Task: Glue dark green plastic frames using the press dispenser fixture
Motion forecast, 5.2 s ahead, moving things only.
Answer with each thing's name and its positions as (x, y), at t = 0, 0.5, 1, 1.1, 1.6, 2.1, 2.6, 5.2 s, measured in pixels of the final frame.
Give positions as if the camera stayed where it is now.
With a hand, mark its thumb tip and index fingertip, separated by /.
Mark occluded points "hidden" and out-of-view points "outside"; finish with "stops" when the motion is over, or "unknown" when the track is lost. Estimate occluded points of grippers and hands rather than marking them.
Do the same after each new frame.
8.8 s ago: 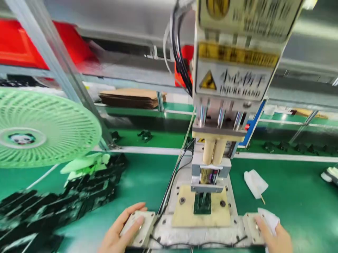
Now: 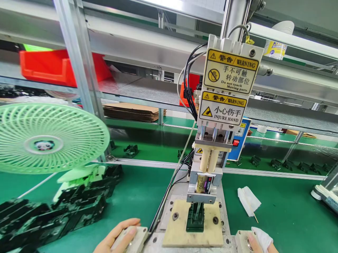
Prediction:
dark green plastic frame: (195, 218) (195, 218) (195, 218) (195, 218) (195, 218) (195, 218) (197, 223) (174, 154)
crumpled white wiping tissue: hidden hidden (264, 240) (265, 242) (268, 245) (269, 245) (269, 245) hidden

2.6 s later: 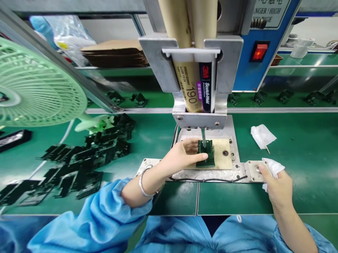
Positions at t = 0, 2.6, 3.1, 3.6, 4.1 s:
dark green plastic frame: (205, 154) (176, 98) stops
dark green plastic frame: (138, 99) hidden (156, 107) (163, 126) (202, 161)
crumpled white wiping tissue: (273, 168) hidden hidden hidden (275, 189)
left hand: (208, 154)/(205, 143) (154, 97)/(141, 92) (156, 106)/(156, 108) (163, 127)/(159, 121) (201, 163)/(200, 145)

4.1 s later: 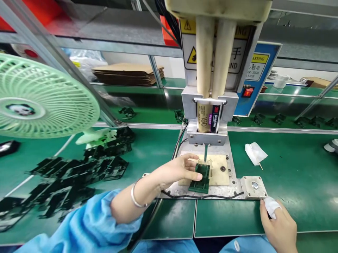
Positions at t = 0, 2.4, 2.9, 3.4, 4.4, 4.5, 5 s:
dark green plastic frame: (200, 178) hidden hidden (205, 168) stops
crumpled white wiping tissue: (271, 207) hidden hidden (268, 184) stops
left hand: (203, 177)/(201, 160) (163, 179)/(164, 173) (163, 180)/(164, 174) (153, 178)/(156, 175) (154, 174)/(154, 172) (154, 174)/(154, 173) (167, 172)/(162, 161)

